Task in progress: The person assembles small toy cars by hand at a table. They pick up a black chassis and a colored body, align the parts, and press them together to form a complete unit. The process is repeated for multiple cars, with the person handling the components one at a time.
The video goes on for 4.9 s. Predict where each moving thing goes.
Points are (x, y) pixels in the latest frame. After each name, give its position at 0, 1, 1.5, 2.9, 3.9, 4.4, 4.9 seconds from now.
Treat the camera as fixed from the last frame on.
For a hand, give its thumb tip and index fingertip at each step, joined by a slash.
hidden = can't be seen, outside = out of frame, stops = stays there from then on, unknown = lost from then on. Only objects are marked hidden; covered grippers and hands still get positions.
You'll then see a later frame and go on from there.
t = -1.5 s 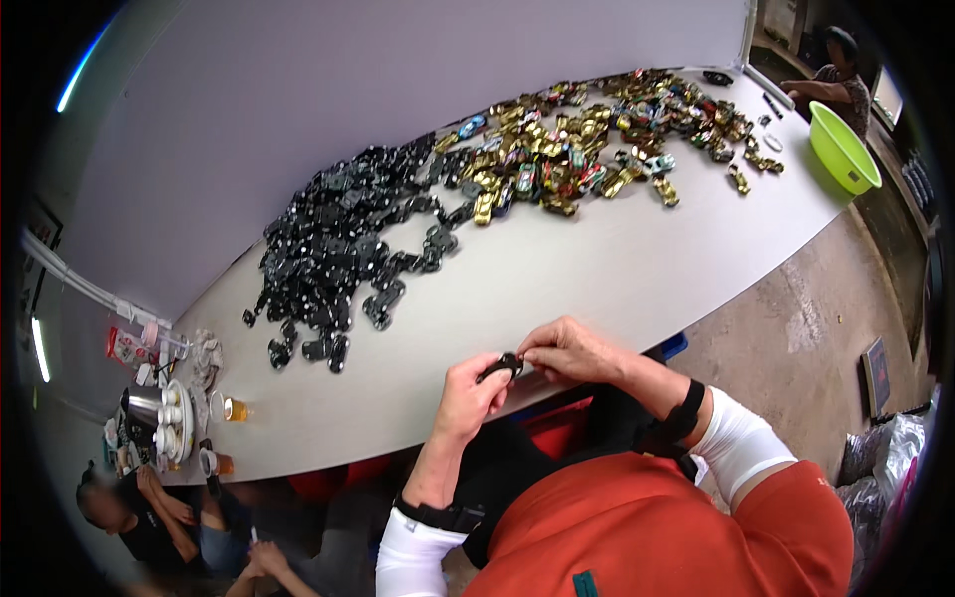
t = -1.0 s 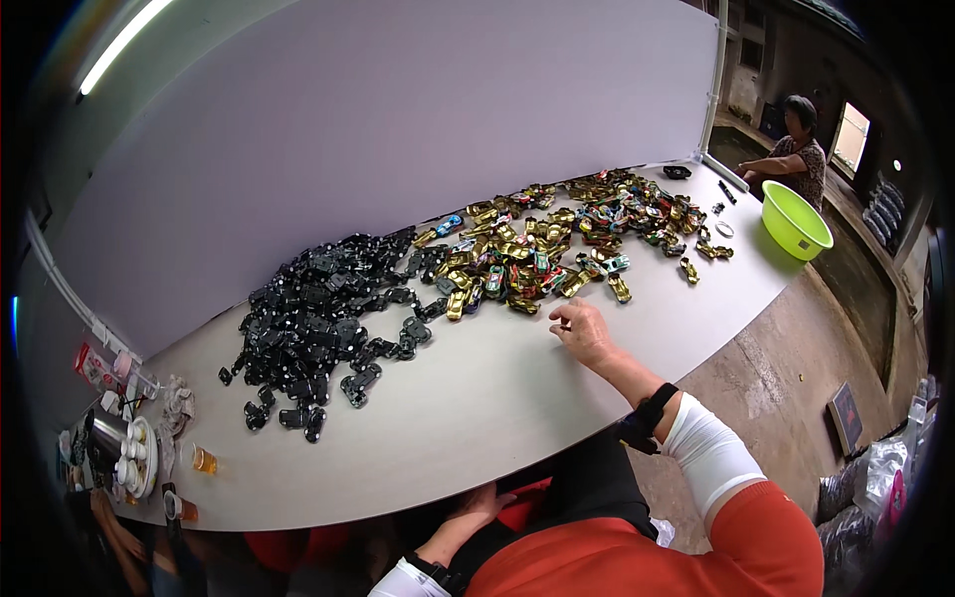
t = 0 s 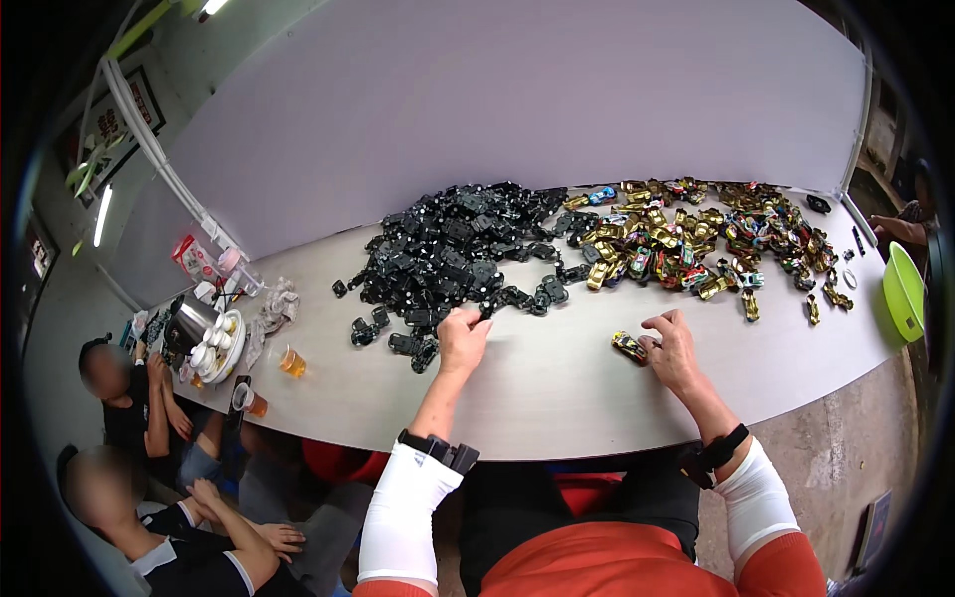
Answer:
gold toy car body: (630, 348) (629, 344) (623, 354) (569, 400) (577, 427) (575, 407) (562, 396)
black toy car chassis: (510, 344) (550, 405) (549, 410) (553, 411) (572, 430) (566, 409) (553, 398)
left hand: (495, 326)/(490, 322) (544, 409)/(544, 388) (544, 416)/(547, 387) (552, 420)/(551, 392) (574, 427)/(579, 405) (564, 400)/(553, 394) (549, 391)/(548, 388)
right hand: (645, 337)/(647, 330) (631, 351)/(640, 341) (634, 357)/(626, 345) (574, 417)/(574, 393) (583, 423)/(581, 378) (586, 417)/(585, 419) (603, 400)/(601, 403)

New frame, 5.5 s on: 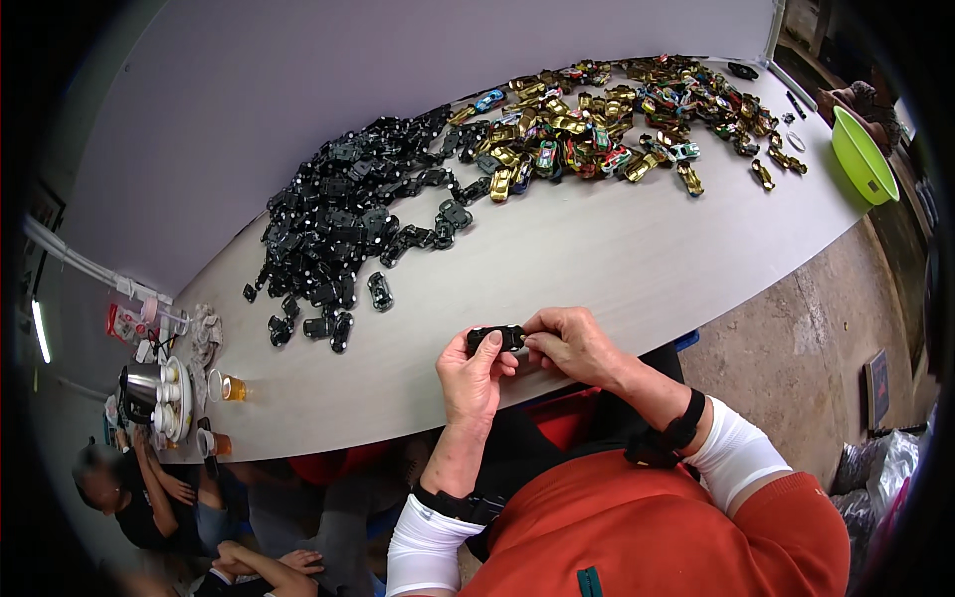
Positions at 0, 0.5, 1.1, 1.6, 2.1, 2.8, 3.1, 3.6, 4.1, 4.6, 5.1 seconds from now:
black toy car chassis: (495, 340) (487, 336) (507, 351) (510, 351) (564, 413) hidden hidden hidden hidden hidden hidden
black toy car chassis: (380, 291) (380, 291) (380, 291) (380, 291) (380, 291) (379, 290) (389, 286) (462, 343) (483, 380) (507, 416) (467, 357)
red and white toy car body: hidden hidden hidden hidden hidden (526, 227) (553, 271) (538, 276) (547, 276) stops
small black-handled screwdriver: (537, 336) hidden hidden (541, 339) hidden hidden hidden hidden (523, 339) (551, 368) hidden
left hand: (496, 331)/(492, 329) (495, 337)/(492, 321) (518, 357)/(523, 344) (518, 352)/(522, 336) (570, 418)/(564, 414) (397, 303)/(377, 302) (402, 295)/(386, 289) (450, 348)/(476, 327) (463, 374)/(500, 368) (482, 398)/(523, 412) (459, 362)/(484, 328)
right hand: (532, 337)/(525, 339) (537, 338)/(532, 345) (530, 336)/(525, 330) (536, 335)/(527, 333) (563, 249)/(564, 249) (526, 210)/(529, 213) (536, 243)/(535, 239) (531, 286)/(530, 275) (508, 382)/(478, 349) (537, 428)/(508, 382) (563, 291)/(560, 282)

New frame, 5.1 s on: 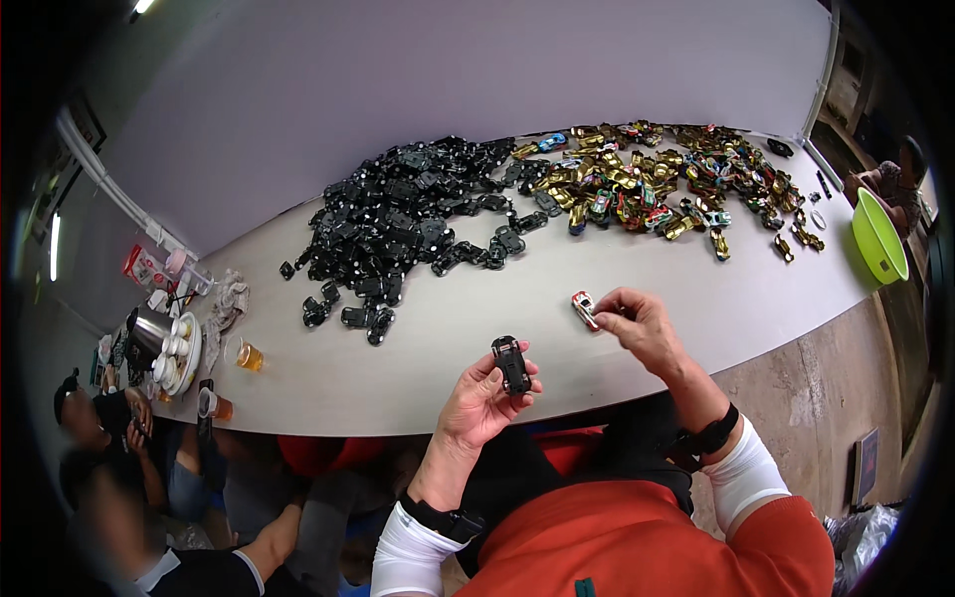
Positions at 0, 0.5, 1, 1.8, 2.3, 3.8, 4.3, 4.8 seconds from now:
black toy car chassis: (512, 366) (517, 368) (535, 397) (508, 369) (506, 363) (529, 370) (536, 369) (542, 370)
red and white toy car body: (586, 310) (586, 310) (586, 310) (587, 310) (540, 351) (536, 368) (544, 370) (551, 370)
small black-handled screwdriver: hidden hidden hidden hidden (567, 349) hidden (580, 363) (583, 363)
left hand: (499, 370)/(524, 346) (517, 382)/(521, 358) (516, 392)/(537, 386) (502, 375)/(515, 354) (505, 374)/(506, 348) (541, 388)/(538, 361) (551, 389)/(547, 367) (557, 387)/(551, 365)
right hand: (599, 324)/(596, 316) (587, 332)/(586, 332) (540, 374)/(537, 374) (594, 304)/(606, 299) (548, 354)/(540, 339) (548, 380)/(536, 350) (558, 376)/(542, 353) (561, 373)/(548, 356)

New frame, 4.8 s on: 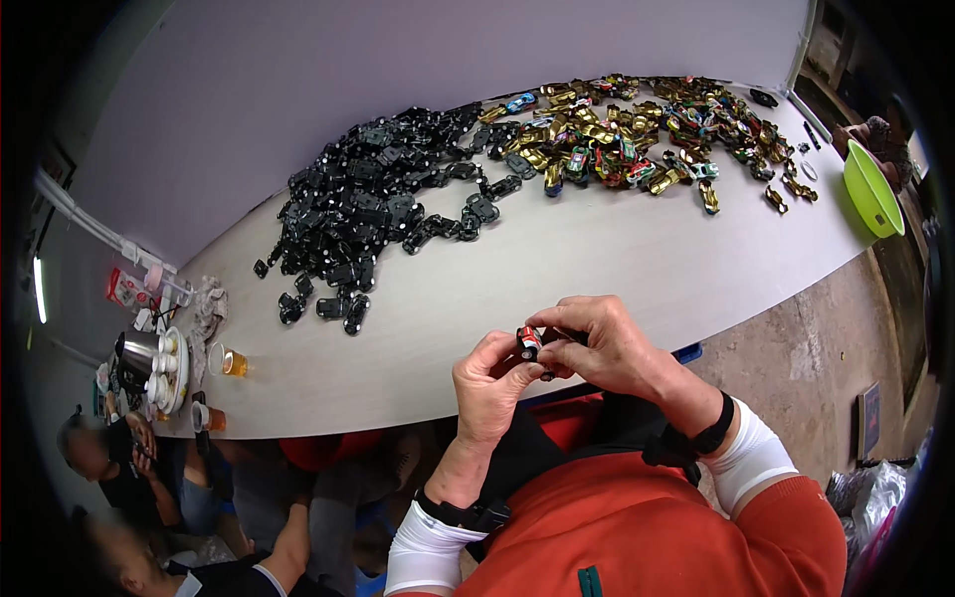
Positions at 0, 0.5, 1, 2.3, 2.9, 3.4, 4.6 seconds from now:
black toy car chassis: (524, 348) (518, 347) (527, 350) (544, 364) (539, 360) (551, 390) (545, 378)
red and white toy car body: (533, 348) (541, 336) (541, 348) (553, 371) (551, 363) (565, 393) (554, 384)
small black-handled screwdriver: (569, 336) (588, 330) (588, 350) hidden (591, 336) (595, 354) hidden
left hand: (543, 364)/(535, 340) (524, 363)/(516, 332) (541, 367)/(532, 336) (550, 376)/(553, 344) (548, 380)/(558, 352) (550, 407)/(566, 386) (563, 384)/(543, 376)
right hand: (546, 349)/(530, 331) (556, 342)/(541, 317) (554, 360)/(541, 324) (559, 372)/(548, 343) (555, 374)/(551, 336) (564, 392)/(564, 368) (572, 368)/(568, 353)

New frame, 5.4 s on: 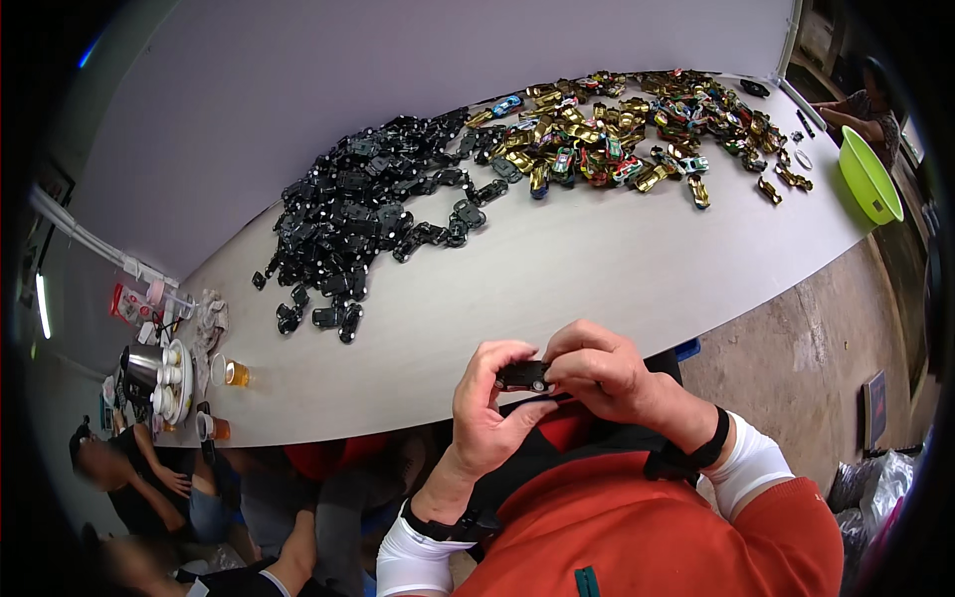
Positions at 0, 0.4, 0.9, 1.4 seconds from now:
black toy car chassis: (522, 376) (522, 372) (520, 352) (478, 347)
red and white toy car body: (522, 388) (538, 369) (540, 337) (529, 329)
small black-handled screwdriver: hidden (575, 362) (570, 339) (565, 324)
left hand: (551, 391)/(529, 362) (530, 379)/(513, 349) (530, 374)/(518, 344) (480, 355)/(478, 333)
right hand: (556, 382)/(551, 374) (544, 379)/(532, 342) (534, 355)/(527, 328) (533, 330)/(527, 309)

